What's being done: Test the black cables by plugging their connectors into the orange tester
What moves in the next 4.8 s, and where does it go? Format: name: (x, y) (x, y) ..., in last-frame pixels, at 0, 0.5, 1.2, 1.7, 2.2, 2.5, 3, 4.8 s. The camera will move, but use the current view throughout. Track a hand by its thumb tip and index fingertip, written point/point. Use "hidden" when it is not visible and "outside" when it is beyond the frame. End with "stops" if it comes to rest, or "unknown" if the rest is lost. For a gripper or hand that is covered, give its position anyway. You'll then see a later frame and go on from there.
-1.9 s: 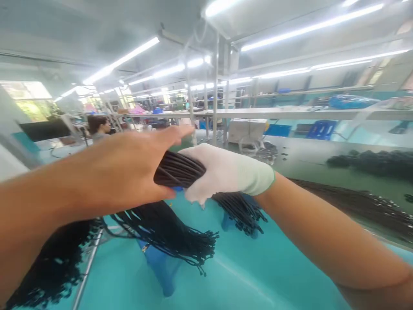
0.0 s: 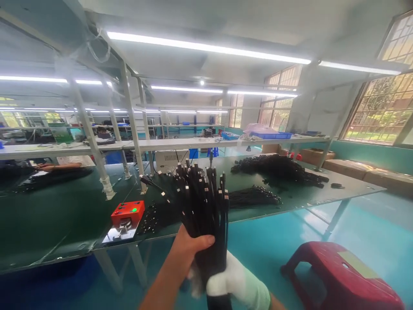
bundle of black cables: (212, 245) (222, 219) (206, 211) (211, 216) (213, 217) (216, 218) (213, 213) (200, 218)
left hand: (216, 238)/(213, 222) (209, 213)/(202, 226) (194, 176)/(191, 184) (201, 192)/(210, 187) (201, 196)/(203, 196) (214, 205)/(212, 212) (195, 175)/(191, 176) (193, 187)/(186, 201)
right hand: (204, 301)/(193, 269) (208, 251)/(208, 251) (198, 248)/(197, 245) (189, 252)/(193, 251) (195, 251)/(199, 249) (195, 251)/(197, 247) (204, 250)/(203, 249) unknown

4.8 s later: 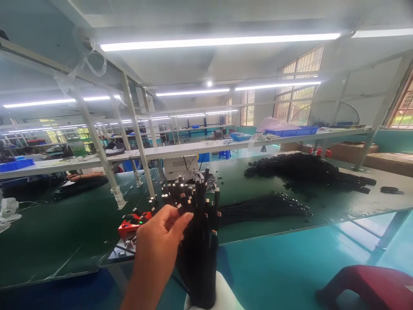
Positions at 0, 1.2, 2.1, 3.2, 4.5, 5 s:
bundle of black cables: (199, 254) (199, 248) (189, 236) (184, 239) (185, 252) (182, 259)
left hand: (191, 209)/(183, 226) (201, 224)/(203, 239) (190, 232)/(188, 247) (187, 239)/(190, 250) (181, 233)/(186, 236) (175, 233)/(177, 237)

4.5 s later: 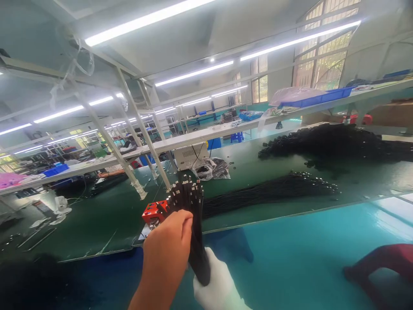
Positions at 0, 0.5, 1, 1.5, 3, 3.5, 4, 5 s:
bundle of black cables: (196, 237) (194, 243) (198, 237) (195, 235) (199, 243) (194, 242) (197, 243) (194, 222)
left hand: (187, 222)/(193, 224) (183, 221)/(186, 224) (187, 210)/(187, 217) (178, 202)/(175, 205) (192, 220)/(192, 229) (183, 214)/(183, 220) (163, 201)/(151, 196) (200, 230)/(189, 226)
right hand: (200, 281)/(194, 261) (202, 281)/(195, 264) (202, 272)/(196, 254) (201, 271)/(195, 255) (202, 277)/(196, 259) (197, 275)/(193, 259) (206, 281)/(203, 270) (194, 259)/(206, 282)

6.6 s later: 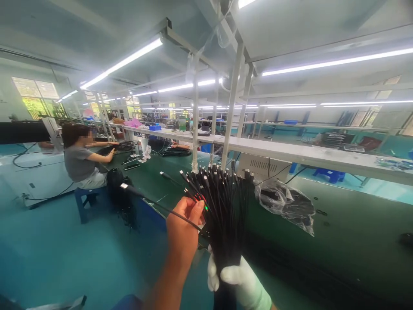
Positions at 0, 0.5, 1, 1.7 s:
bundle of black cables: (226, 239) (196, 225) (176, 218) (170, 180)
left hand: (203, 199)/(201, 210) (177, 214)/(180, 218) (166, 211)/(168, 214) (157, 246)/(156, 241)
right hand: (222, 279)/(209, 258) (186, 250)/(182, 247) (162, 232)/(160, 233) (153, 167)/(155, 167)

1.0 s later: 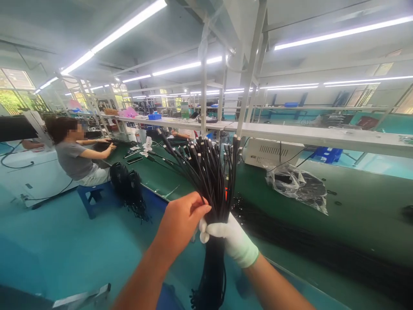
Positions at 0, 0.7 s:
bundle of black cables: (217, 211) (193, 171)
left hand: (205, 204)/(206, 207) (185, 238)/(183, 233)
right hand: (206, 228)/(204, 229) (181, 157)/(182, 156)

